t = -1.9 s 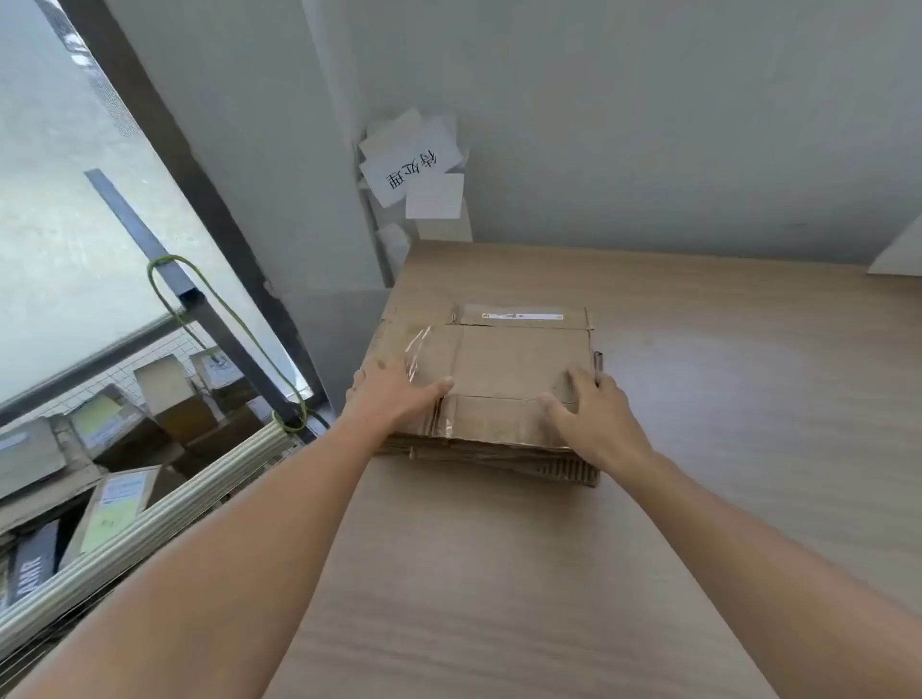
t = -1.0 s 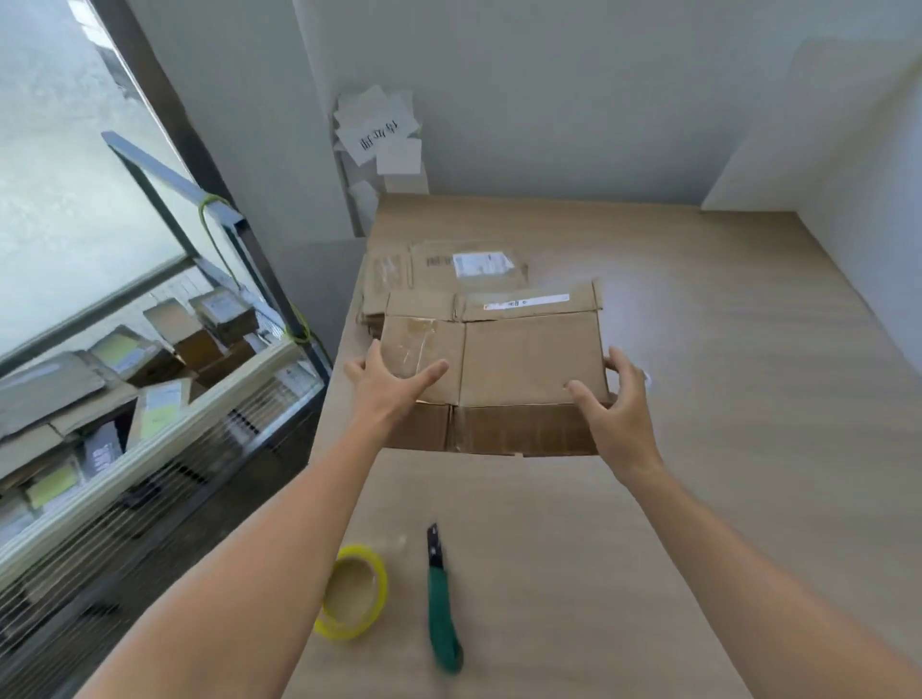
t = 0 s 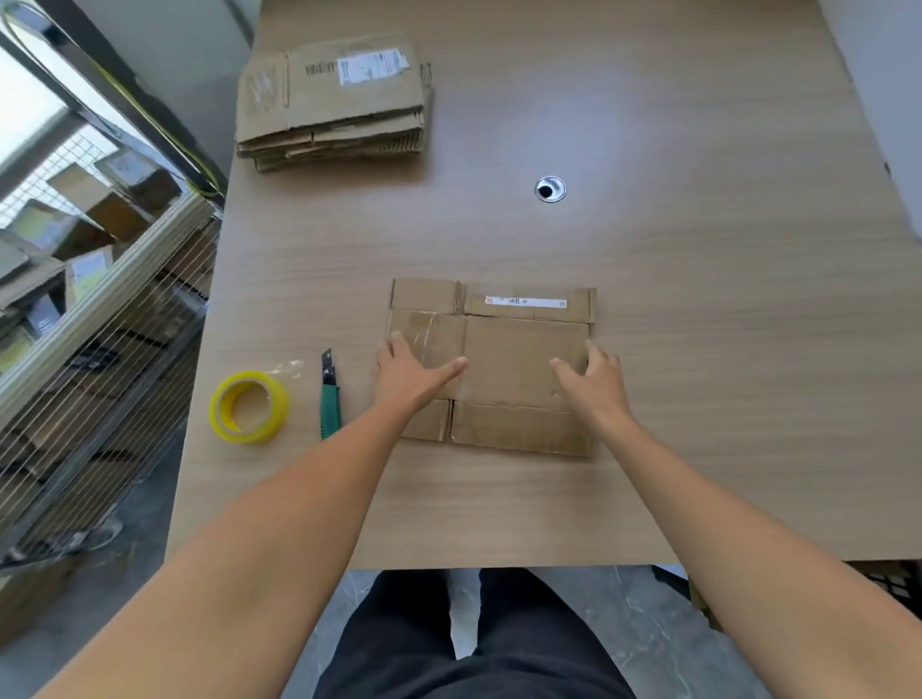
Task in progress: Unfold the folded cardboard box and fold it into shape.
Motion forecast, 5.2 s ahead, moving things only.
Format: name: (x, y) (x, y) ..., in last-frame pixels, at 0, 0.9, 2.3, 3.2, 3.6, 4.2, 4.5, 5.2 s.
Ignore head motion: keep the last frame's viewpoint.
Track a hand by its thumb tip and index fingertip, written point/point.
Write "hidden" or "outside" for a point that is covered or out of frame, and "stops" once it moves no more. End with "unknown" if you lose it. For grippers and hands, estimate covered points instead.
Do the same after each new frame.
small cardboard box with white strip labels: (493, 368) (498, 379) (489, 297) (485, 322) (490, 325) (477, 358) (481, 332) (474, 371)
left hand: (465, 360)/(392, 332) (460, 377)/(414, 335) (434, 287)/(368, 222) (435, 296)/(453, 301) (439, 298)/(457, 302) (417, 344)/(443, 344) (421, 319)/(448, 319) (422, 353)/(413, 339)
right hand: (553, 361)/(589, 343) (560, 365)/(598, 337) (556, 299)/(617, 230) (560, 294)/(572, 248) (564, 307)/(562, 263) (554, 350)/(561, 313) (561, 329)/(565, 284) (542, 374)/(548, 333)

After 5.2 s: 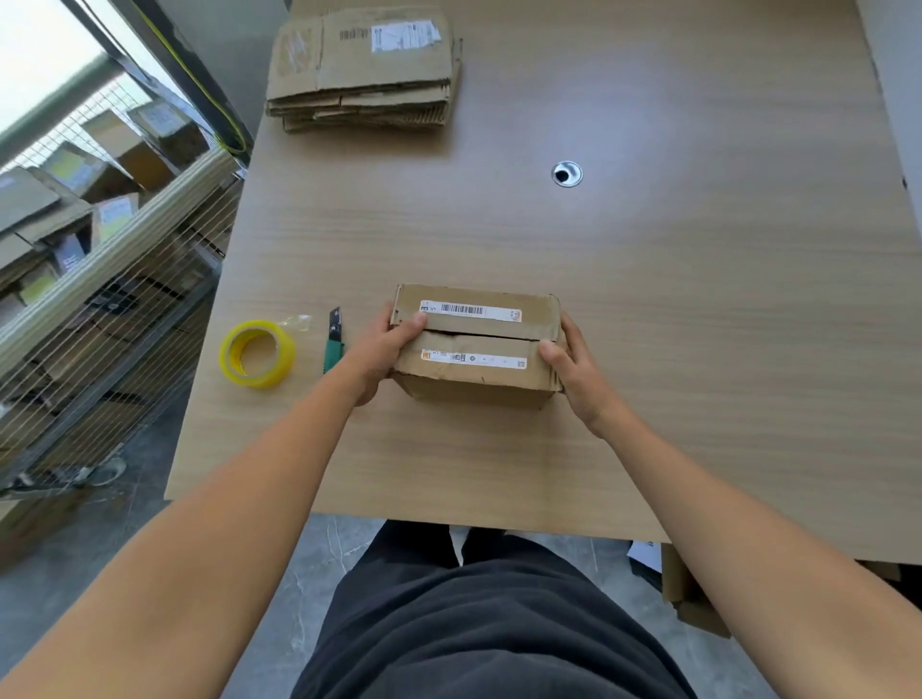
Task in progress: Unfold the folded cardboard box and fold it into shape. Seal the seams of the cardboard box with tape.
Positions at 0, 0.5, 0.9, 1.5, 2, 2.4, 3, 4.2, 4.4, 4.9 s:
small cardboard box with white strip labels: (475, 344) (456, 324) stops
yellow tape roll: (256, 353) (256, 353) (246, 353) (368, 261) (421, 286) (422, 296) (408, 282) (405, 283) (406, 283) (373, 268)
left hand: (427, 315)/(419, 303) (413, 300)/(397, 262) (292, 363)/(254, 361) (393, 302)/(382, 288) (446, 318)/(423, 313) (443, 335)/(417, 325) (435, 324)/(423, 296) (439, 312)/(412, 308) (439, 312)/(411, 307) (403, 293)/(359, 283)
right hand: (538, 345)/(549, 310) (455, 324)/(471, 280) (435, 327)/(455, 278) (444, 324)/(463, 276) (474, 307)/(477, 280) (486, 288)/(483, 305) (495, 288)/(510, 313) (540, 319)/(539, 341) (566, 283)/(576, 281) (491, 285)/(520, 251)

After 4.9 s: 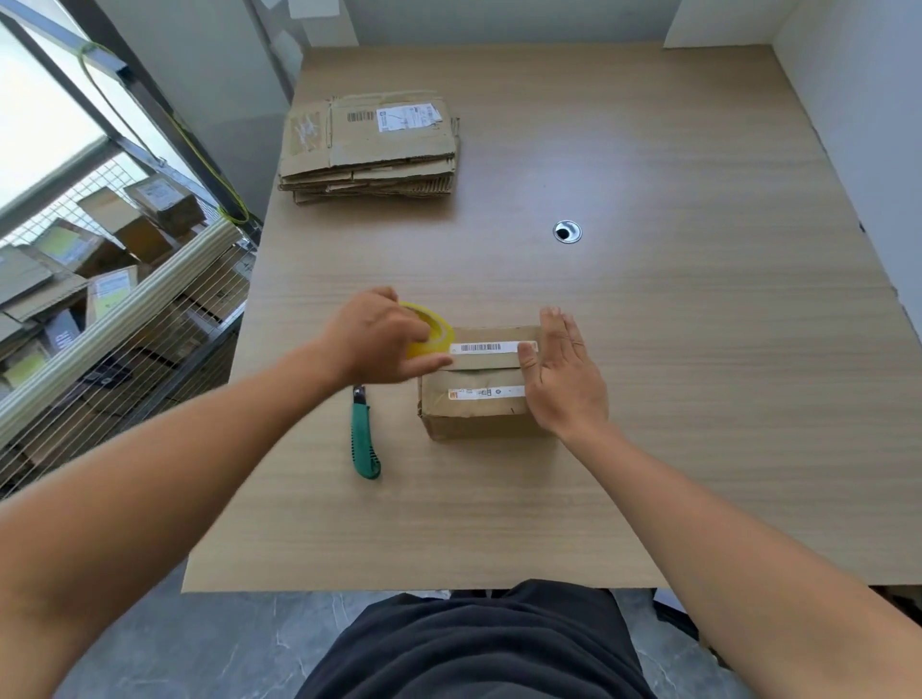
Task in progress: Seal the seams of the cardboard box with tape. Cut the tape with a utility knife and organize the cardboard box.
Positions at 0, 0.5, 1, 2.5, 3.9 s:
yellow tape roll: (421, 334) (368, 378) (380, 380) (386, 375) (350, 394)
green utility knife: (362, 431) (362, 431) (362, 431) (349, 454) (360, 396)
left hand: (450, 356)/(402, 348) (398, 367)/(372, 364) (412, 367)/(428, 320) (426, 364)/(446, 320) (393, 374)/(397, 377)
right hand: (529, 342)/(548, 308) (512, 352)/(525, 311) (508, 354)/(528, 309) (390, 477)/(400, 481) (423, 401)/(419, 403)

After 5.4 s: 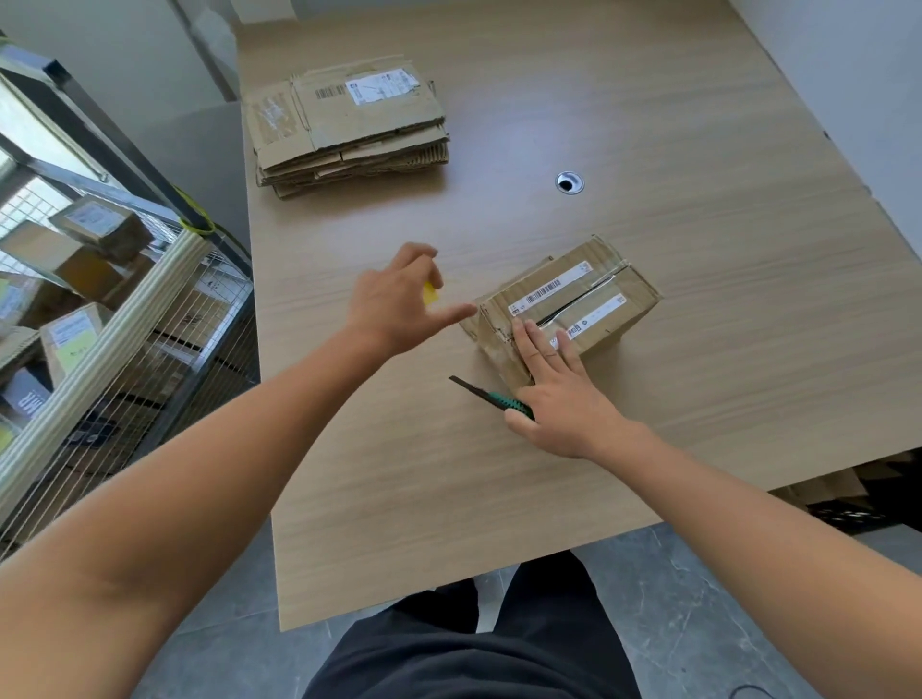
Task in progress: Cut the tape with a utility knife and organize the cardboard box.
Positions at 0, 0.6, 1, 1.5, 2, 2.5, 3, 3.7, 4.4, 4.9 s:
small cardboard box with white strip labels: (566, 308) (570, 305) (561, 298) (554, 299) (499, 287) (504, 277) stops
yellow tape roll: (428, 293) (481, 297) (482, 301) (467, 292) (464, 348) (521, 340) (584, 366) (558, 427) (440, 375) (464, 351)
green utility knife: (498, 401) (508, 396) (525, 390) (578, 335) (571, 302) (596, 282) (663, 281) (712, 268) (603, 296) (596, 301)
left hand: (473, 307)/(437, 288) (500, 345)/(484, 288) (507, 348)/(479, 289) (494, 318)/(477, 293) (476, 334)/(485, 334) (545, 311)/(558, 307) (595, 328)/(600, 308) (593, 377)/(589, 384) (494, 335)/(477, 349) (488, 338)/(472, 349)
right hand: (501, 407)/(531, 421) (514, 404)/(519, 409) (536, 395)/(525, 391) (534, 348)/(553, 359) (553, 327)/(563, 278) (557, 315)/(560, 316) (621, 318)/(637, 325) (666, 292)/(664, 312) (587, 306)/(594, 330) (576, 316)/(579, 338)

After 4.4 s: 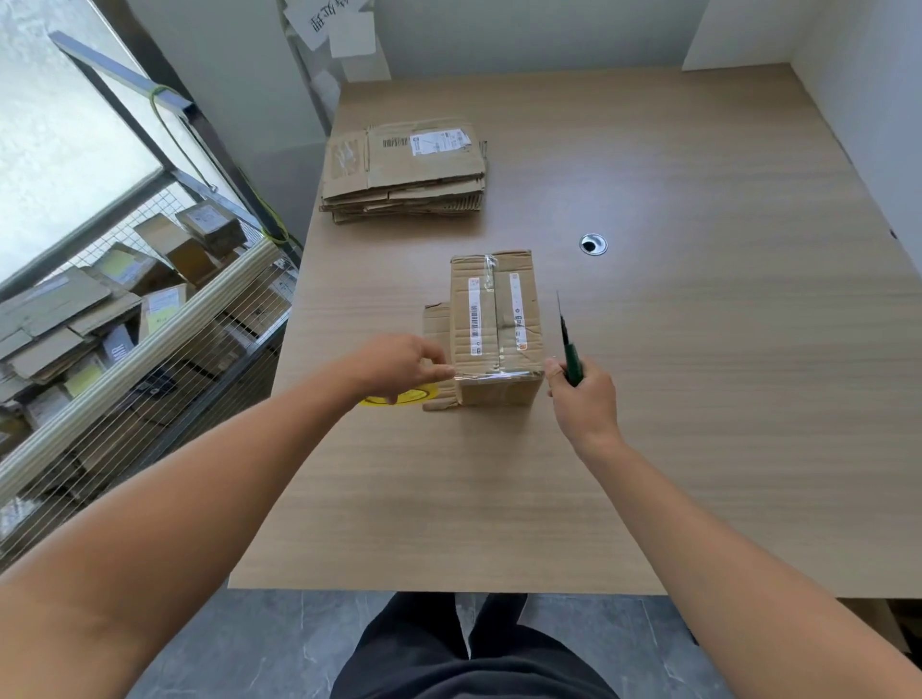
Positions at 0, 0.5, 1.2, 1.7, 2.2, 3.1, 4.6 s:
yellow tape roll: (399, 392) (431, 377) (434, 379) (432, 377) (419, 373) (394, 383) (434, 357)
green utility knife: (569, 352) (568, 356) (534, 361) (472, 398) (481, 392) (450, 398) (527, 368)
left hand: (454, 367)/(440, 377) (456, 370)/(440, 377) (456, 365)/(445, 370) (444, 366)/(443, 370) (442, 365)/(462, 327) (429, 362)/(459, 332) (451, 374)/(477, 332)
right hand: (551, 359)/(557, 383) (545, 366)/(546, 388) (532, 363)/(536, 349) (500, 371)/(483, 363) (511, 373)/(484, 356) (439, 413)/(440, 407) (499, 373)/(525, 380)

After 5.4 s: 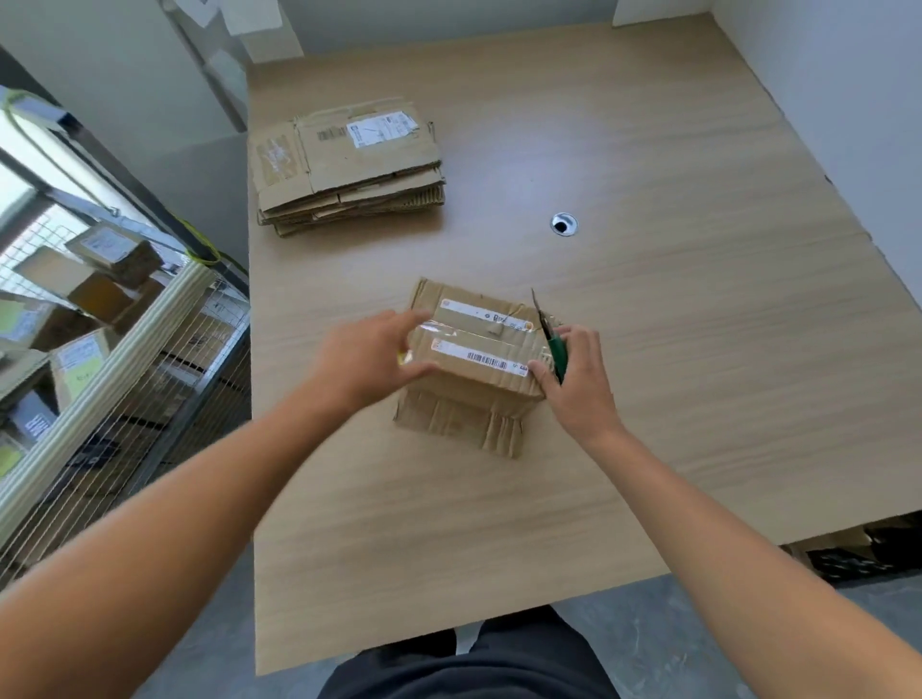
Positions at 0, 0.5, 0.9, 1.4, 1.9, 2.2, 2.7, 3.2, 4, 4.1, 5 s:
small cardboard box with white strip labels: (475, 357) (483, 359) (464, 331) (469, 310) stops
yellow tape roll: (408, 353) (417, 418) (425, 472) (475, 436) (484, 445) (487, 464) (450, 476) (450, 494) (431, 430) (431, 417) (422, 372)
green utility knife: (553, 343) (515, 358) (501, 332) (522, 378) (538, 380) (557, 377) (572, 363) (558, 349) (591, 321) (583, 325) (552, 329)
left hand: (435, 363)/(429, 311) (435, 386)/(414, 325) (467, 429)/(460, 374) (482, 407)/(489, 354) (505, 414)/(494, 373) (508, 422)/(507, 384) (503, 424)/(487, 415) (498, 455)/(487, 453) (470, 391)/(461, 398) (462, 389)/(453, 389) (444, 366)/(445, 332)
right hand: (534, 363)/(553, 344) (500, 381)/(520, 370) (494, 366)/(502, 336) (501, 417)/(512, 418) (516, 400)/(526, 407) (530, 389)/(537, 401) (544, 375)/(550, 389) (537, 376)/(539, 389) (561, 331)/(564, 339) (554, 336)/(554, 345) (531, 339)/(529, 335)

